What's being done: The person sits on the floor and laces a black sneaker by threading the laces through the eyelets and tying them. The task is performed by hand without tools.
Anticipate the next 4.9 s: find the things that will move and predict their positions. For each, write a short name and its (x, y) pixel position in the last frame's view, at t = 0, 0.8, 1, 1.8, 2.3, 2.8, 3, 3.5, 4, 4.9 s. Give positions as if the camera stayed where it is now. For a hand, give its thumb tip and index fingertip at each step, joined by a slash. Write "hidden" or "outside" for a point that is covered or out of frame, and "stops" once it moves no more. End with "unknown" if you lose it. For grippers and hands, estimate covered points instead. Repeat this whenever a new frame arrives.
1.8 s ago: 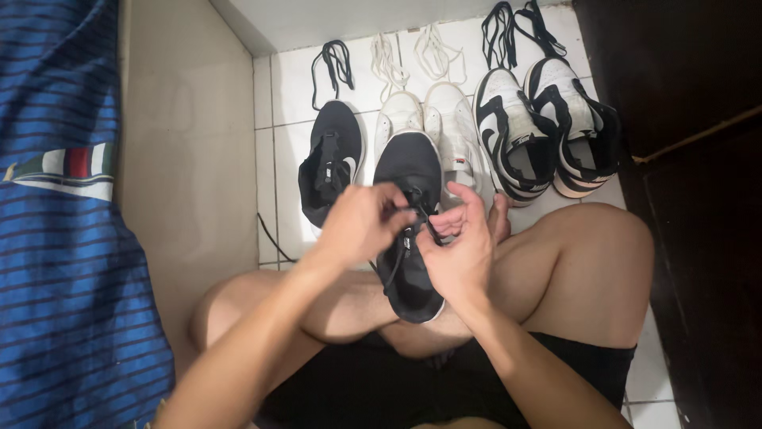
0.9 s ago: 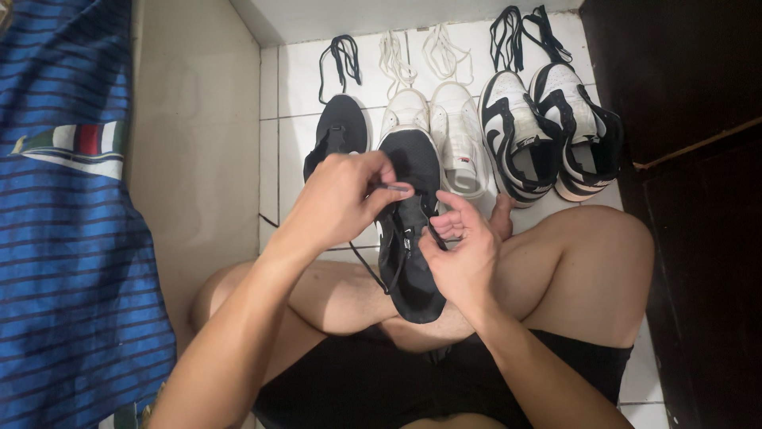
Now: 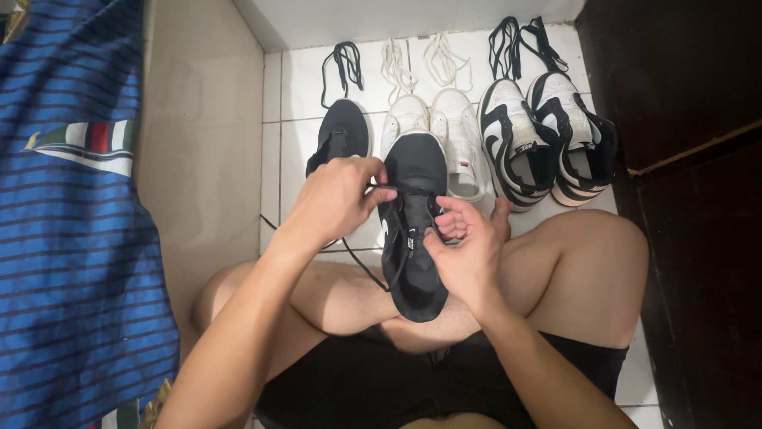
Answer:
black shoelace: (405, 191) (405, 212) (408, 209) (423, 206) (449, 212) (453, 214) (454, 212) (427, 207) (426, 200) (421, 203)
left hand: (397, 194)/(378, 181) (388, 228)/(370, 224) (391, 220)/(376, 208) (399, 223)/(390, 225) (390, 232)/(380, 236) (392, 233)/(385, 237) (390, 234)/(386, 236) (392, 234)/(388, 237) (385, 222)/(373, 230) (384, 217)/(379, 219)
right hand: (427, 231)/(439, 200) (435, 233)/(441, 206) (443, 235)/(439, 213) (481, 212)/(466, 223) (671, 238)/(678, 245) (648, 251)/(663, 258) (628, 245)/(641, 207) (439, 217)/(452, 213) (454, 214)/(457, 215) (452, 219)/(459, 214)

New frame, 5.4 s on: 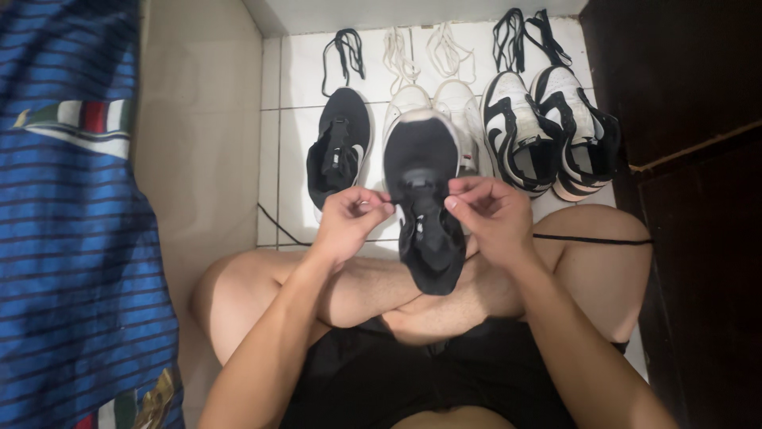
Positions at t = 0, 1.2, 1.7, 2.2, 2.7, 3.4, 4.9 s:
black sneaker with white sole: (425, 203) (446, 184) (450, 181) (459, 176) stops
black shoelace: (423, 182) (444, 160) (451, 154) (486, 216) (434, 280) (443, 287) (488, 167)
left hand: (389, 208)/(384, 208) (410, 179)/(404, 186) (381, 172)/(366, 169) (368, 239)/(376, 196) (373, 286)/(390, 256) (382, 284)/(391, 273) (412, 161)/(408, 152)
right hand: (454, 202)/(460, 198) (465, 183)/(464, 172) (523, 193)/(524, 185) (555, 297)/(521, 264) (479, 339)/(459, 313) (576, 279)/(571, 271) (645, 399)/(676, 358)

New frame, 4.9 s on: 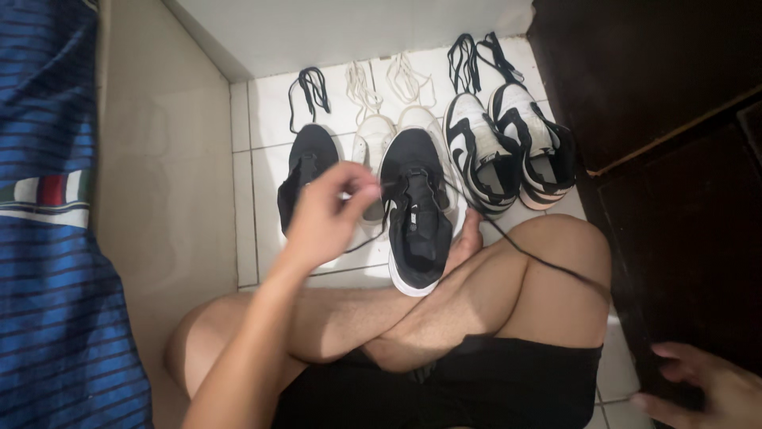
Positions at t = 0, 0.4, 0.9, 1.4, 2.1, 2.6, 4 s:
black sneaker with white sole: (417, 210) (424, 211) (424, 204) (421, 206) (420, 204) (415, 204) (394, 212)
black shoelace: (450, 191) (433, 179) (432, 174) (432, 178) (438, 180) (463, 183) (454, 199)
left hand: (376, 191)/(372, 182) (416, 173)/(416, 170) (425, 184)/(425, 180) (425, 186)/(423, 184) (425, 215)/(423, 182) (405, 220)/(370, 178) (384, 240)/(376, 194)
right hand: (637, 399)/(664, 353) (424, 199)/(444, 179) (439, 186)/(442, 181) (437, 188)/(440, 176) (448, 182)/(445, 178) (584, 170)/(575, 172) (487, 261)/(489, 226)

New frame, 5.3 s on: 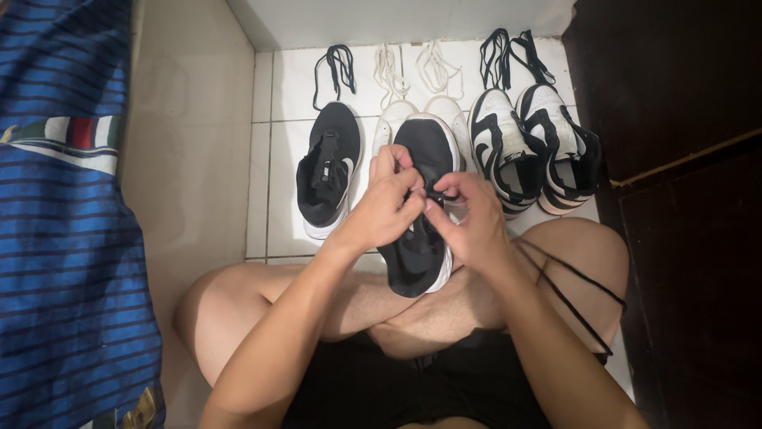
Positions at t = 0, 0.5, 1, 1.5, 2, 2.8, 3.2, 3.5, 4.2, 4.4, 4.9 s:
black shoelace: (436, 195) (439, 195) (453, 186) (461, 190) (434, 186) (433, 196) (435, 185) (446, 197) (452, 187) (450, 191) (466, 208)
left hand: (422, 197)/(418, 195) (417, 189)/(410, 190) (415, 210)/(406, 182) (402, 203)/(403, 170) (404, 207)/(420, 183) (417, 204)/(413, 200) (424, 201)/(414, 196) (426, 202)/(413, 192) (405, 202)/(407, 179) (406, 200)/(408, 180) (408, 201)/(413, 182)
right hand: (426, 209)/(440, 187) (437, 205)/(443, 192) (471, 189)/(452, 190) (477, 194)/(466, 210) (440, 195)/(445, 184) (440, 212)/(445, 196) (451, 195)/(452, 192) (458, 197)/(445, 200) (448, 201)/(450, 200) (450, 194)/(455, 187) (467, 186)/(461, 189)

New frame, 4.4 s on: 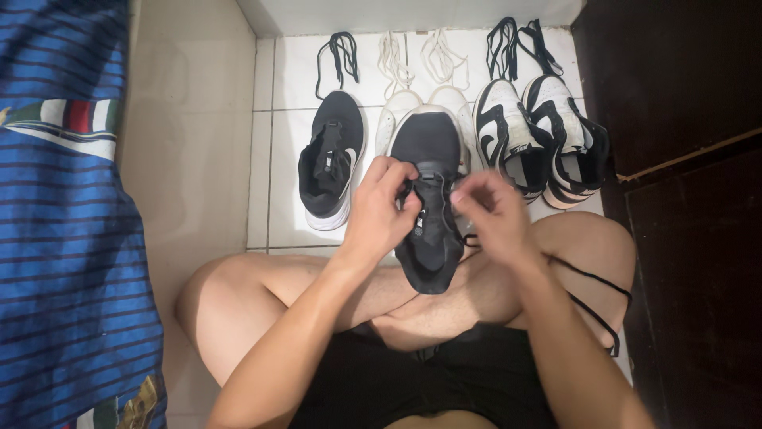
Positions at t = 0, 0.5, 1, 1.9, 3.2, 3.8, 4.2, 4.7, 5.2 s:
black sneaker with white sole: (427, 200) (429, 202) (420, 197) (436, 196) (435, 188) (446, 185) stops
black shoelace: (456, 186) (472, 203) (470, 178) (383, 189) (381, 174) (517, 258) (486, 201) (484, 170) (519, 102)
left hand: (412, 194)/(414, 173) (413, 195)/(419, 176) (403, 189)/(399, 174) (323, 207)/(324, 203) (134, 283)/(137, 278) (410, 227)/(388, 200) (496, 149)/(489, 144) (455, 145)/(455, 133) (290, 67)/(280, 69)
right hand: (456, 189)/(461, 182) (473, 181)/(467, 184) (519, 198)/(519, 196) (447, 223)/(451, 199) (469, 147)/(468, 141) (459, 209)/(422, 141) (497, 170)/(481, 137) (463, 138)/(467, 126) (584, 41)/(590, 13)

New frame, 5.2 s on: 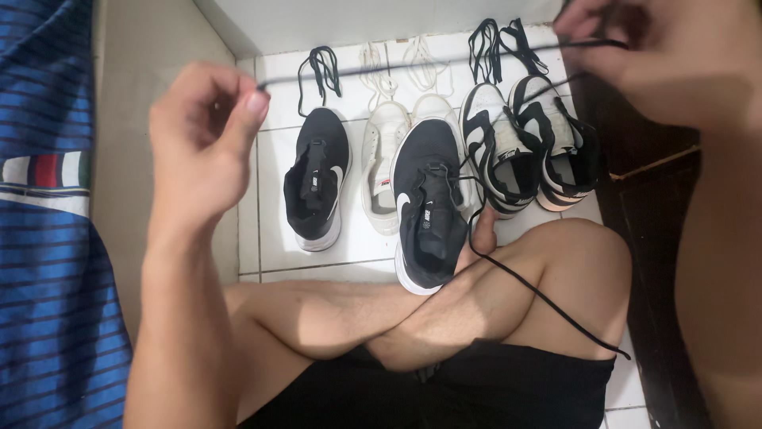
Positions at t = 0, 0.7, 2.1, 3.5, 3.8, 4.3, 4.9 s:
black shoelace: (500, 119) (473, 230) (432, 181) (392, 174) (450, 171) (450, 168) (456, 163)
left hand: (261, 101)/(251, 103) (435, 181)/(417, 160) (419, 175)/(418, 184) (72, 222)/(55, 212) (418, 182)/(406, 159) (421, 188)/(415, 174) (429, 180)/(416, 179)
right hand: (564, 51)/(568, 21) (444, 189)/(435, 181) (423, 183)/(429, 178) (439, 193)/(446, 154) (448, 175)/(443, 161) (454, 173)/(456, 165) (464, 165)/(459, 137)

